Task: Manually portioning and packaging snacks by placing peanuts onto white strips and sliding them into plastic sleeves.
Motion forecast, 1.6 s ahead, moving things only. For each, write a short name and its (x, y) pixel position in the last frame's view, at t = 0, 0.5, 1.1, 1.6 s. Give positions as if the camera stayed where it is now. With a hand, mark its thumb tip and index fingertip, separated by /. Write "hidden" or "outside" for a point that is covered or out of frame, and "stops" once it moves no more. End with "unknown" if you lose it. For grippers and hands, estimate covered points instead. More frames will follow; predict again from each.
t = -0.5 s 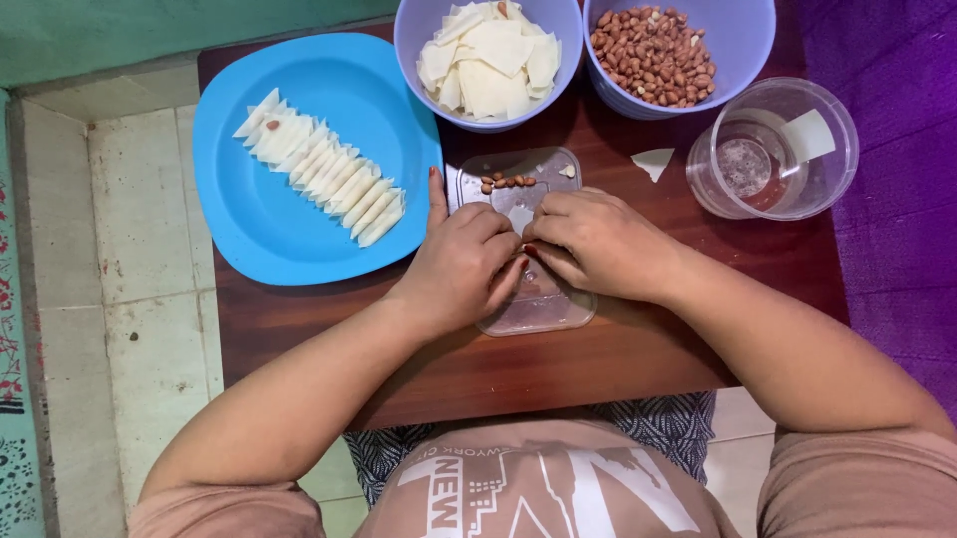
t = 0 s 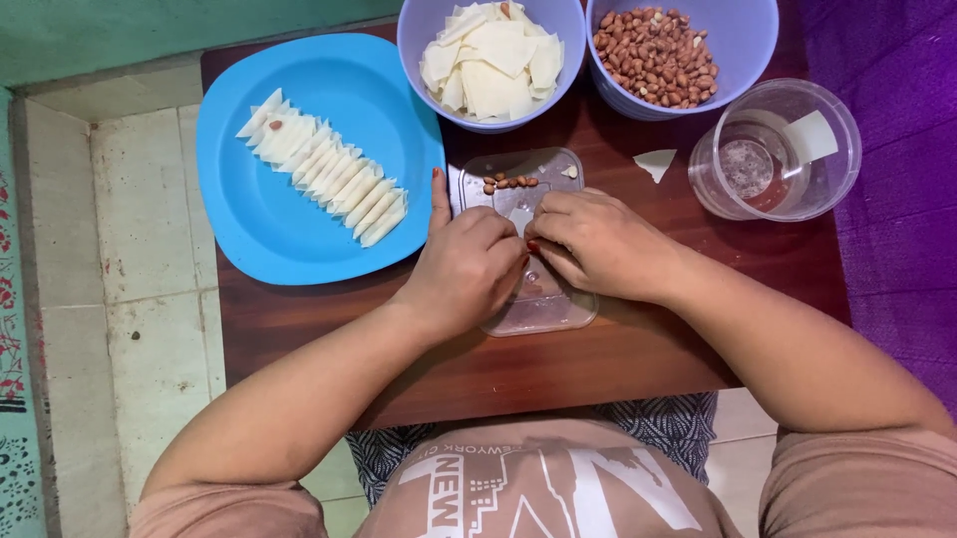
right hand: (540, 246)/(545, 243) (541, 245)/(552, 245) (559, 233)/(535, 230) (569, 233)/(546, 228)

